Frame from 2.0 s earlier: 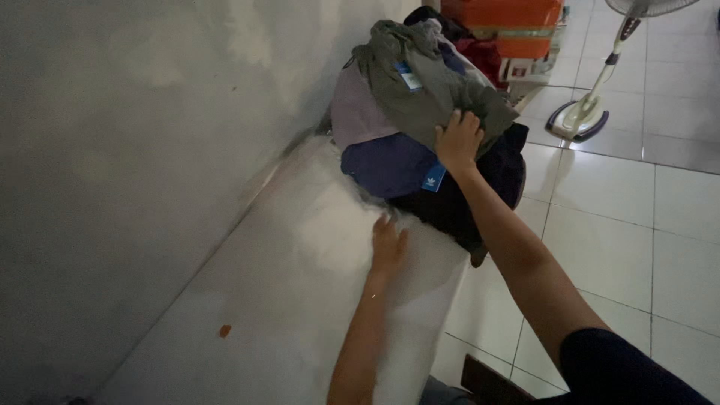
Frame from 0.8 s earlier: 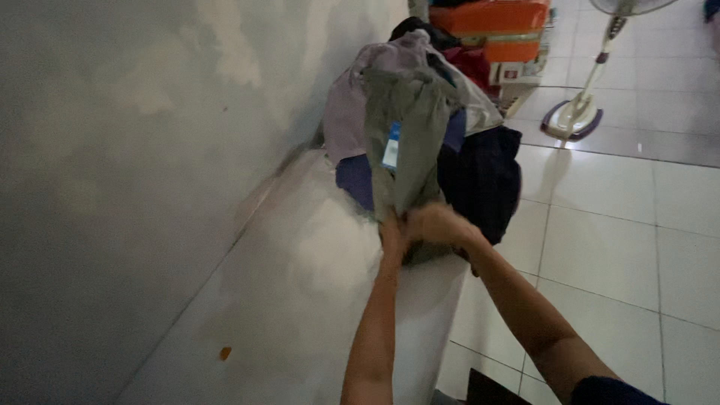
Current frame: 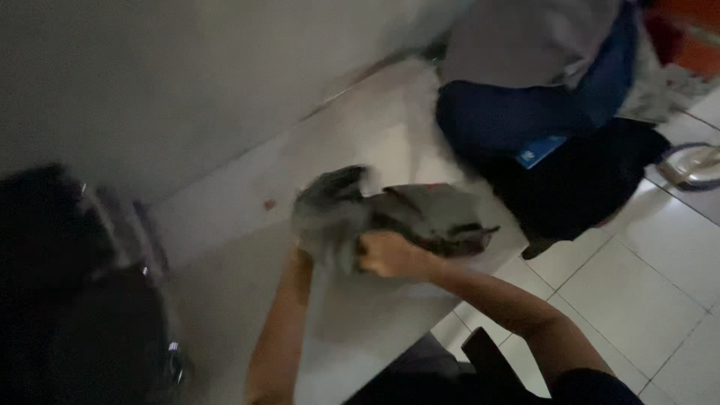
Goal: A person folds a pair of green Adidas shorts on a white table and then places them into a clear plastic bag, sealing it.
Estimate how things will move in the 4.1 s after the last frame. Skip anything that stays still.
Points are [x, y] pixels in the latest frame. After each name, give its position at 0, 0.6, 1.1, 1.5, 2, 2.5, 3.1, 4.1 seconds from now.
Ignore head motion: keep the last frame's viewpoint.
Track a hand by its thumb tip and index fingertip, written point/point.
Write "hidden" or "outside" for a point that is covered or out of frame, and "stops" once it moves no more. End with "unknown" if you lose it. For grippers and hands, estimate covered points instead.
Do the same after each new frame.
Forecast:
olive green Adidas shorts: [371, 219] [348, 244] [336, 261] [319, 259] [316, 278] [328, 269] [333, 251] [342, 238]
left hand: [299, 188]/[321, 189] [284, 274]/[262, 265] [216, 316]/[195, 311] [340, 265]/[311, 247] [257, 330]/[219, 334] [206, 291]/[199, 286] [195, 273]/[196, 287] [293, 341]/[289, 300]
right hand: [365, 264]/[369, 260] [384, 227]/[398, 185] [413, 166]/[421, 164] [336, 256]/[363, 253] [396, 184]/[401, 181] [381, 176]/[406, 170] [402, 160]/[412, 150] [465, 189]/[472, 188]

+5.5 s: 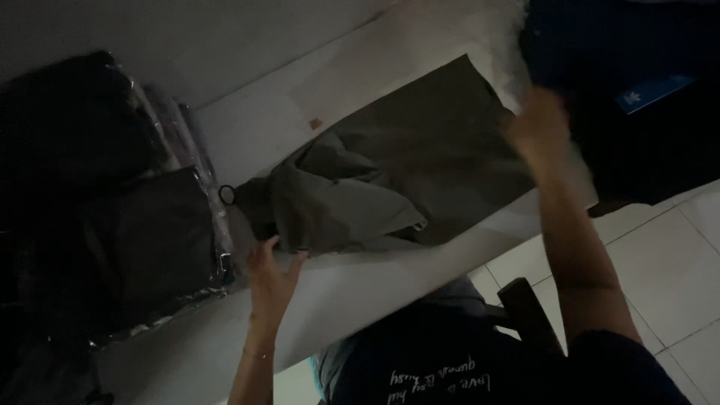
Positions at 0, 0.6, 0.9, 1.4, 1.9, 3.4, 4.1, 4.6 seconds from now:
olive green Adidas shorts: [399, 171] [396, 173] [399, 166] [391, 184] [392, 180] [394, 183] stops
left hand: [305, 255]/[276, 239] [276, 264]/[269, 248] [281, 265]/[273, 239] [274, 275]/[283, 277] [303, 271]/[271, 256] [328, 204]/[299, 178] [326, 188]/[291, 167] [324, 188]/[291, 168]
right hand: [503, 121]/[522, 102] [437, 100]/[472, 86] [332, 243]/[314, 213] [521, 94]/[511, 110] [469, 127]/[486, 92] [459, 55]/[471, 59] [436, 87]/[445, 59] [392, 137]/[387, 128]

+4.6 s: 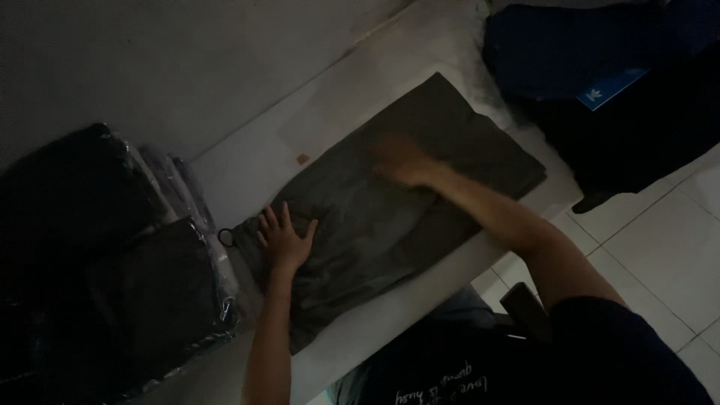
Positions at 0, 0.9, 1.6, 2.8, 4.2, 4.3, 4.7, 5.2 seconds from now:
left hand: [317, 220]/[284, 205] [354, 301]/[347, 281] [344, 277]/[348, 257] [300, 227]/[274, 214] [455, 275]/[466, 242] [441, 277]/[457, 272] [312, 212]/[292, 200] [299, 219]/[279, 204]
right hand: [372, 164]/[368, 156] [488, 138]/[507, 115] [403, 181]/[409, 153] [454, 178]/[465, 152] [413, 110]/[422, 87] [412, 113]/[421, 85] [352, 172]/[347, 159] [425, 128]/[437, 109]

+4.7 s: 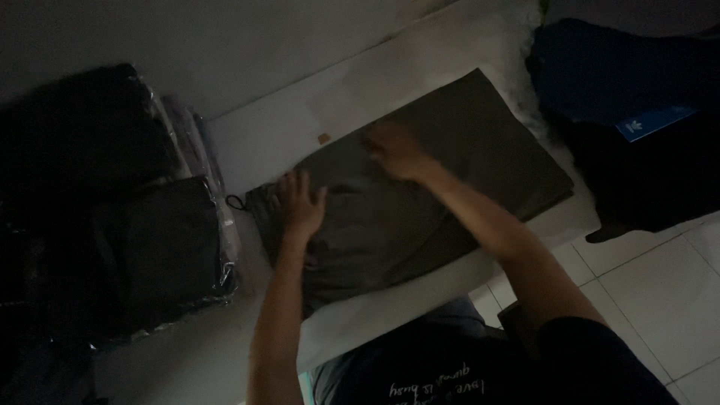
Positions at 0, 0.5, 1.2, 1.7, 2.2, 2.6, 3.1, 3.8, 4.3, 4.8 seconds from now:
olive green Adidas shorts: [405, 197] [397, 209] [396, 205] [390, 203] [390, 203] [392, 208] [382, 209] [370, 210] stops
left hand: [325, 189]/[306, 173] [310, 194]/[292, 175] [308, 189]/[291, 174] [343, 299]/[340, 254] [303, 300]/[312, 279] [418, 165]/[420, 154] [466, 108]/[468, 93] [384, 118]/[384, 114] [415, 129]/[397, 113] [417, 120]/[403, 116]
right hand: [373, 156]/[369, 142] [454, 125]/[468, 109] [440, 163]/[445, 138] [453, 174]/[461, 147] [483, 167]/[498, 142] [493, 194]/[511, 162] [518, 201]/[553, 198] [444, 252]/[426, 241] [431, 201]/[434, 169] [423, 275]/[411, 216]

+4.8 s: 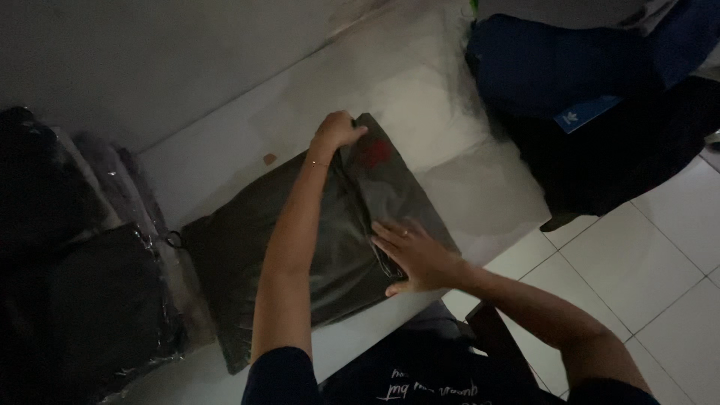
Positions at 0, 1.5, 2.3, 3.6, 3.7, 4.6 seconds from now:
olive green Adidas shorts: [326, 239] [323, 229] [299, 239] [310, 251] [311, 248] [315, 246]
left hand: [364, 133]/[350, 128] [357, 129]/[352, 115] [238, 135]/[235, 122] [344, 256]/[324, 223] [359, 265]/[345, 226] [290, 219]/[272, 196]
right hand: [387, 296]/[367, 237] [421, 237]/[442, 205] [366, 284]/[380, 276] [310, 164]/[315, 156] [300, 166]/[302, 150] [284, 189]/[287, 166]

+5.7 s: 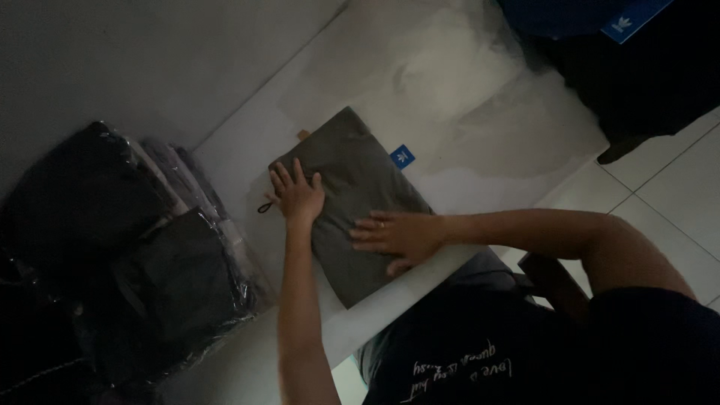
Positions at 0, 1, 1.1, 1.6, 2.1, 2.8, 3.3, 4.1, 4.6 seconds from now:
olive green Adidas shorts: [354, 205] [358, 207] [359, 208] [358, 206] [341, 151] [372, 189] stops
left hand: [315, 173]/[294, 161] [335, 146]/[318, 127] [327, 160]/[309, 145] [299, 183]/[276, 187] [248, 172]/[253, 152] [362, 183]/[351, 161] [339, 196]/[314, 175] [391, 223]/[368, 221] [377, 223]/[367, 227]
right hand: [388, 275]/[355, 247] [366, 213]/[348, 185] [360, 212]/[343, 182] [354, 168]/[377, 149] [379, 167]/[357, 164] [378, 159]/[371, 133] [370, 185]/[365, 153] [401, 183]/[394, 179] [411, 197]/[412, 197]

